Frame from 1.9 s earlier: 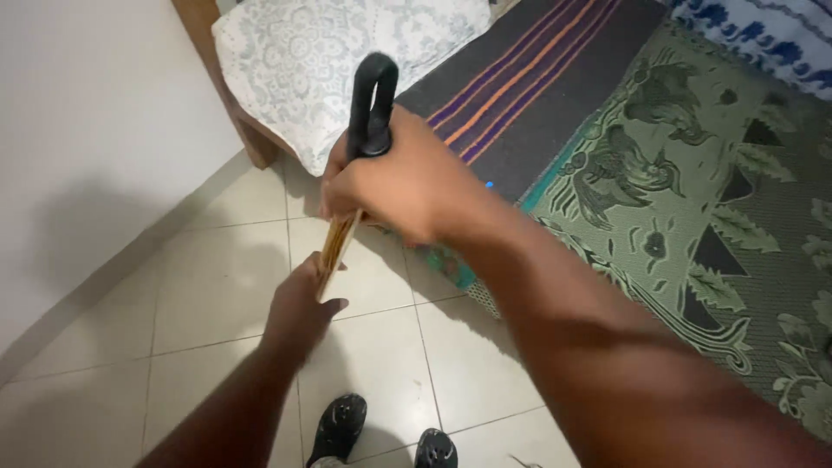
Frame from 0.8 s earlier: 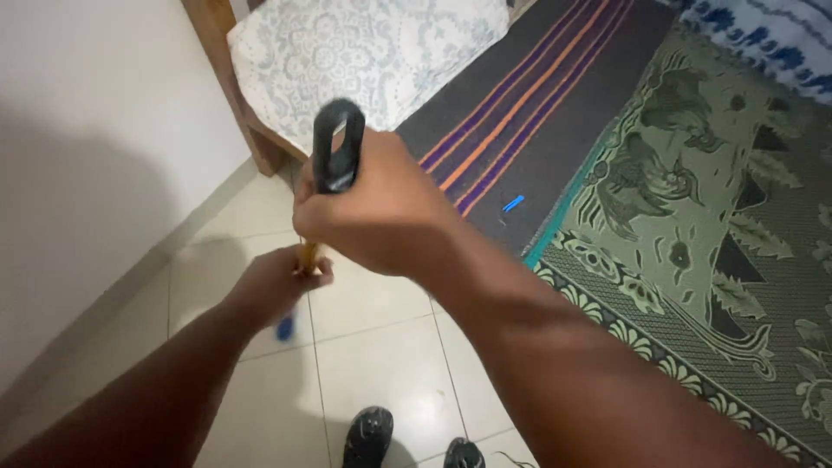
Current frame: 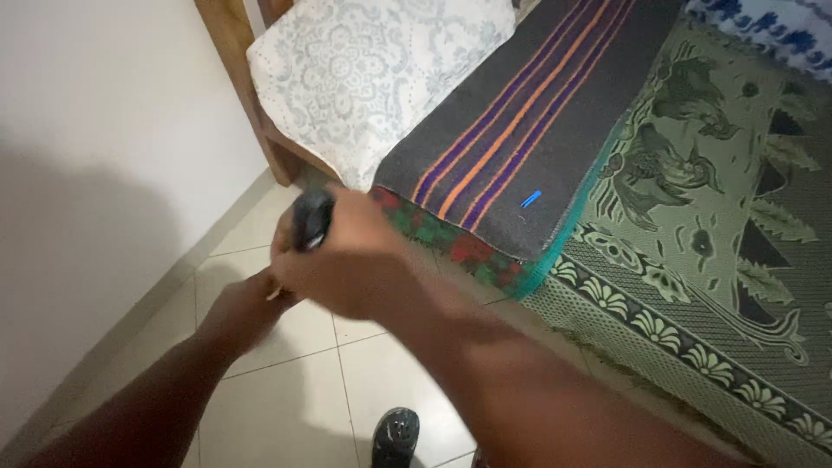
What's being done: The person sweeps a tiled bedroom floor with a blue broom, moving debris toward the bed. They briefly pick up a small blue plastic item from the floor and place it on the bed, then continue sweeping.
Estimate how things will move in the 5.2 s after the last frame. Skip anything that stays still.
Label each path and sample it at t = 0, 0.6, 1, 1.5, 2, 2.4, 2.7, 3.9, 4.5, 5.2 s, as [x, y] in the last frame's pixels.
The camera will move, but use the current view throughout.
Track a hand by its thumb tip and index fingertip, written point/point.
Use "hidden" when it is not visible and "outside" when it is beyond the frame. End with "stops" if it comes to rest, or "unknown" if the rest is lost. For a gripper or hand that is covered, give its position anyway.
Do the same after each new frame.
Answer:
blue broom with wooden handle: [291, 265] [246, 354] [381, 280] [301, 252] [318, 197] [350, 280] [415, 298] [447, 426] outside outside
left hand: [297, 293]/[287, 282] [252, 360]/[255, 350] [375, 308]/[365, 286] [290, 272]/[280, 259] [323, 269]/[312, 273] [332, 289]/[331, 270] [399, 318]/[396, 298] [409, 438]/[392, 443] [438, 455]/[431, 446] outside
right hand: [282, 259]/[287, 257] [269, 380]/[248, 373] [420, 256]/[409, 246] [309, 271]/[300, 268] [327, 230]/[331, 213] [364, 287]/[354, 287] [444, 310]/[440, 318] outside outside outside

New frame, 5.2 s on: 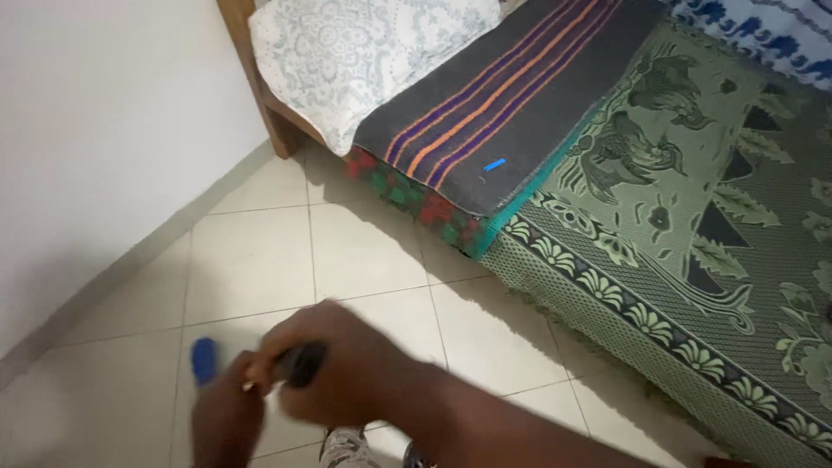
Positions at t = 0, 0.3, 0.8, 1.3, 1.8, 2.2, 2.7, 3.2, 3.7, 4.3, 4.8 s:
blue broom with wooden handle: [264, 373] [348, 311] [298, 342] [369, 338] [364, 356] [453, 375] [288, 373] [294, 385] [235, 301] [266, 262] [305, 244]
left hand: [252, 374]/[259, 368] [359, 316]/[346, 304] [275, 357]/[271, 342] [379, 338]/[363, 324] [357, 341]/[355, 336] [461, 383]/[442, 370] [309, 357]/[302, 355] [331, 370]/[325, 352] [268, 313]/[261, 298] [271, 291]/[273, 284] [282, 272]/[286, 265]
right hand: [290, 389]/[263, 387] [387, 303]/[361, 296] [304, 379]/[289, 383] [402, 345]/[392, 333] [382, 395]/[370, 389] [507, 416]/[498, 406] [296, 426]/[282, 430] [277, 435]/[269, 422] [257, 268]/[212, 285] [266, 276]/[242, 254] [275, 224]/[262, 246]

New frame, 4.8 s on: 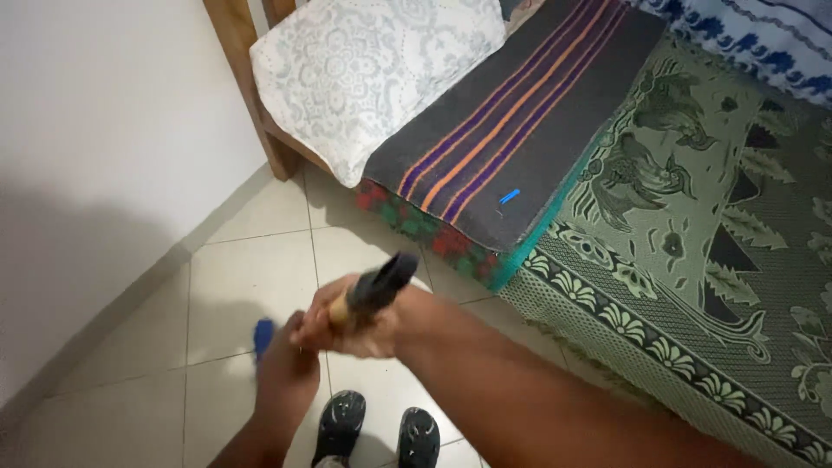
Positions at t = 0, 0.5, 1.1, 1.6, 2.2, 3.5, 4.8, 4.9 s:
blue broom with wooden handle: [337, 311] [261, 272] [284, 269] [271, 290] [261, 289] [286, 272] [294, 293] [291, 284]
left hand: [310, 336]/[313, 326] [265, 281]/[264, 273] [305, 283]/[298, 274] [291, 295]/[283, 295] [273, 291]/[271, 286] [290, 270]/[291, 266] [296, 305]/[298, 287] [294, 297]/[297, 277]
right hand: [308, 301]/[295, 326] [268, 262]/[263, 269] [278, 267]/[297, 273] [283, 293]/[283, 310] [260, 288]/[268, 299] [292, 280]/[292, 292] [288, 319]/[301, 325] [284, 301]/[293, 314]

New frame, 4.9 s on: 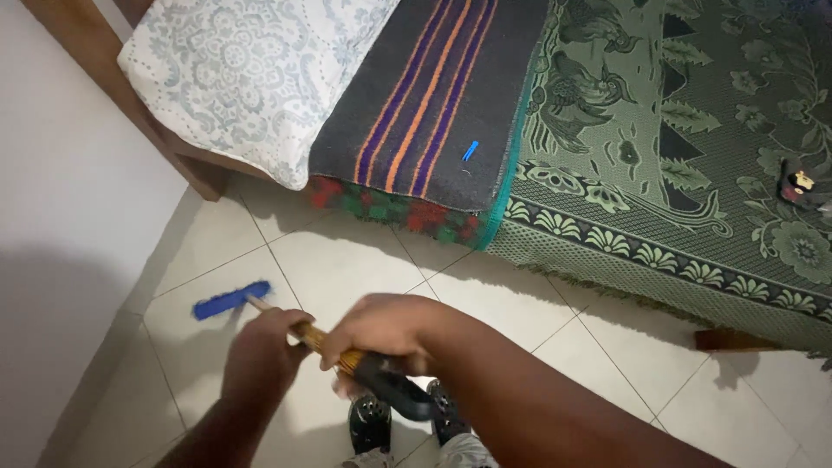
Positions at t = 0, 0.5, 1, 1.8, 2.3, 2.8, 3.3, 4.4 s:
blue broom with wooden handle: [309, 335] [275, 317] [298, 318] [354, 308] [370, 298] [347, 310] [336, 310] [267, 298]
left hand: [311, 345]/[306, 322] [275, 317]/[259, 320] [298, 318]/[290, 325] [346, 320]/[341, 314] [372, 304]/[361, 299] [351, 329]/[348, 325] [337, 321]/[328, 307] [288, 299]/[277, 293]
right hand: [322, 364]/[333, 371] [313, 291]/[293, 299] [319, 315]/[309, 324] [394, 296]/[387, 297] [401, 289]/[395, 293] [362, 297]/[368, 308] [368, 285]/[378, 296] [297, 320]/[297, 324]

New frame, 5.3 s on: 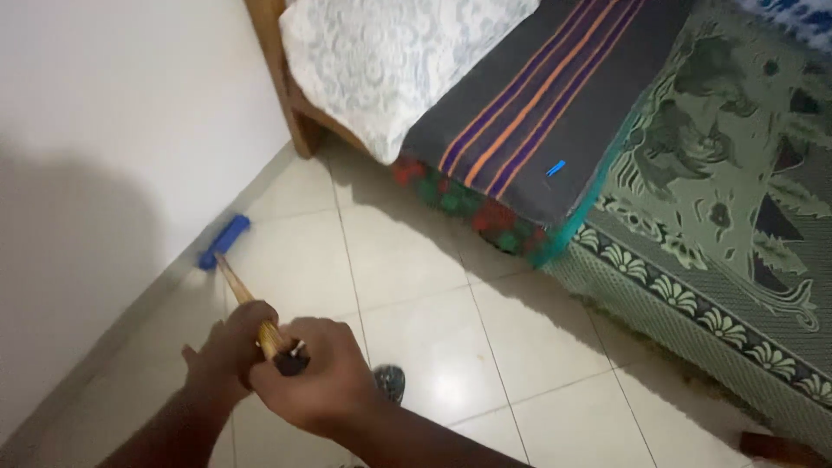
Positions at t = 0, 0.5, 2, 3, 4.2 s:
blue broom with wooden handle: [263, 328] [193, 367] outside outside outside
left hand: [285, 358]/[273, 332] [239, 374]/[228, 352] outside outside outside
right hand: [261, 371]/[278, 374] [151, 449]/[196, 445] outside outside outside

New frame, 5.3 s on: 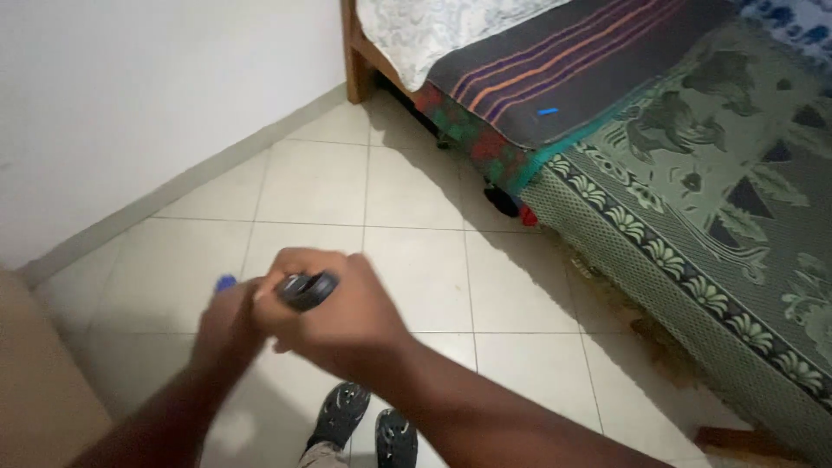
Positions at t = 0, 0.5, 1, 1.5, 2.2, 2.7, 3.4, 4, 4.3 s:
blue broom with wooden handle: [285, 289] [292, 316] [296, 298] [389, 320] [390, 309] [361, 284] [425, 260] [549, 314] [504, 286]
left hand: [270, 284]/[280, 306] [301, 310]/[307, 321] [311, 292]/[304, 302] [400, 320]/[387, 330] [399, 320]/[402, 316] [371, 282]/[368, 282] [425, 265]/[420, 269] [533, 324]/[527, 310] [475, 292]/[475, 287]
right hand: [265, 298]/[272, 314] [289, 328]/[281, 326] [282, 320]/[281, 324] [391, 328]/[391, 326] [406, 314]/[399, 312] [353, 292]/[352, 290] [445, 269]/[442, 271] [619, 333]/[615, 328] [559, 302]/[557, 301]

